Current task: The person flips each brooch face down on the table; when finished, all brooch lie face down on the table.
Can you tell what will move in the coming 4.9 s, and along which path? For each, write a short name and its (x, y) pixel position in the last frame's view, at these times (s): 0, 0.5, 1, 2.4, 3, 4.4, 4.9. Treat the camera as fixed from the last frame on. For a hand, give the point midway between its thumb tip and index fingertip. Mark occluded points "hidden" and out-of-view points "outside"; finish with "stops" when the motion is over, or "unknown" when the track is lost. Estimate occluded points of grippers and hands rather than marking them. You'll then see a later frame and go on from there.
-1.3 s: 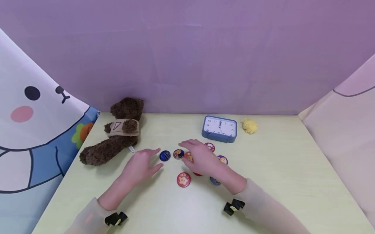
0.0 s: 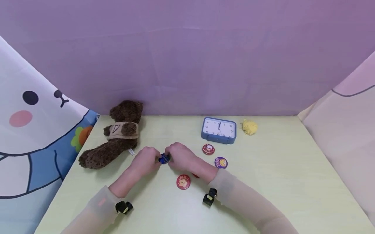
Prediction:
dark blue round brooch: (164, 159) (165, 156) (166, 149) (166, 146) (166, 148) (165, 156) (165, 159)
left hand: (159, 161) (162, 160) (161, 152) (163, 148) (162, 149) (161, 158) (163, 161)
right hand: (166, 160) (168, 155) (168, 148) (168, 143) (168, 148) (166, 157) (167, 160)

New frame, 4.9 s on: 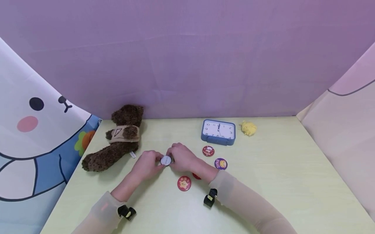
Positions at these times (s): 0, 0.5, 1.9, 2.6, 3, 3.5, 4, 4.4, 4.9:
navy and orange round brooch: hidden hidden (179, 158) (179, 158) (179, 154) (179, 148) stops
left hand: (163, 163) (163, 163) (177, 161) (177, 160) (176, 156) (175, 146) (176, 148) (176, 150) (177, 152)
right hand: (167, 161) (168, 162) (182, 158) (180, 159) (180, 156) (180, 149) (180, 147) (181, 146) (181, 151)

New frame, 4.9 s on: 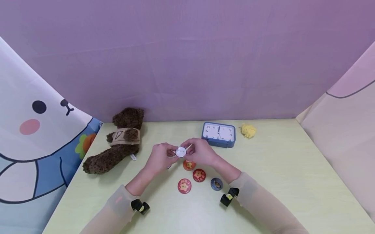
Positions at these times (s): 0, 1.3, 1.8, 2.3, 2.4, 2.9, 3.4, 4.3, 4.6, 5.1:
left hand: (178, 154) (178, 156) (178, 157) (178, 156) (178, 156) (177, 157) (183, 165) (186, 167) (186, 165) (185, 161)
right hand: (181, 153) (180, 156) (180, 156) (179, 156) (179, 155) (180, 155) (188, 161) (189, 166) (189, 165) (190, 161)

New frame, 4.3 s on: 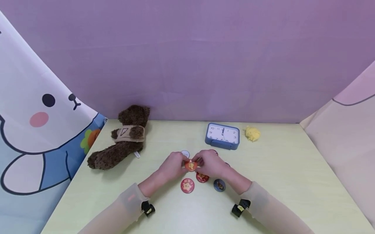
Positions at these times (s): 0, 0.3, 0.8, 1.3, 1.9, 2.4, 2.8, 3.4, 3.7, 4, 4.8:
orange round brooch: (191, 166) (191, 164) (192, 161) (192, 156) (192, 153) (192, 153) (193, 154) (192, 157) (191, 159) (191, 163) (190, 166)
left hand: (189, 167) (189, 165) (189, 161) (187, 157) (187, 154) (187, 151) (188, 155) (188, 160) (188, 163) (188, 166) (188, 169)
right hand: (192, 166) (193, 165) (194, 161) (194, 158) (194, 154) (195, 152) (194, 151) (193, 158) (192, 161) (190, 165) (189, 168)

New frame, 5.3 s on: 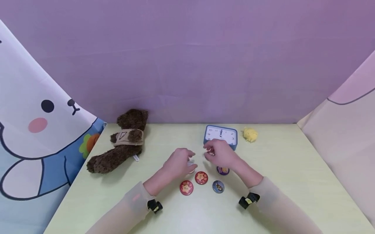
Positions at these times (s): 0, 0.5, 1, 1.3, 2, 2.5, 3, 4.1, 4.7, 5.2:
left hand: (195, 161) (210, 154) (210, 159) (210, 158) (209, 159) (205, 158) (202, 153) (203, 159) stops
right hand: (203, 152) (213, 153) (214, 158) (213, 159) (211, 159) (208, 159) (208, 157) (207, 155) (207, 160) (206, 160)

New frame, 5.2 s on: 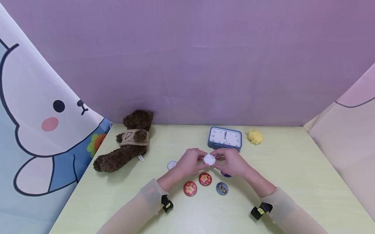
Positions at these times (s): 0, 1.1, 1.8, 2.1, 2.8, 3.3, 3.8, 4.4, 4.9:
left hand: (209, 162) (207, 164) (207, 165) (207, 165) (223, 168) (222, 173) (224, 174) (223, 174) (224, 170)
right hand: (210, 161) (209, 163) (209, 164) (210, 165) (229, 165) (230, 174) stops

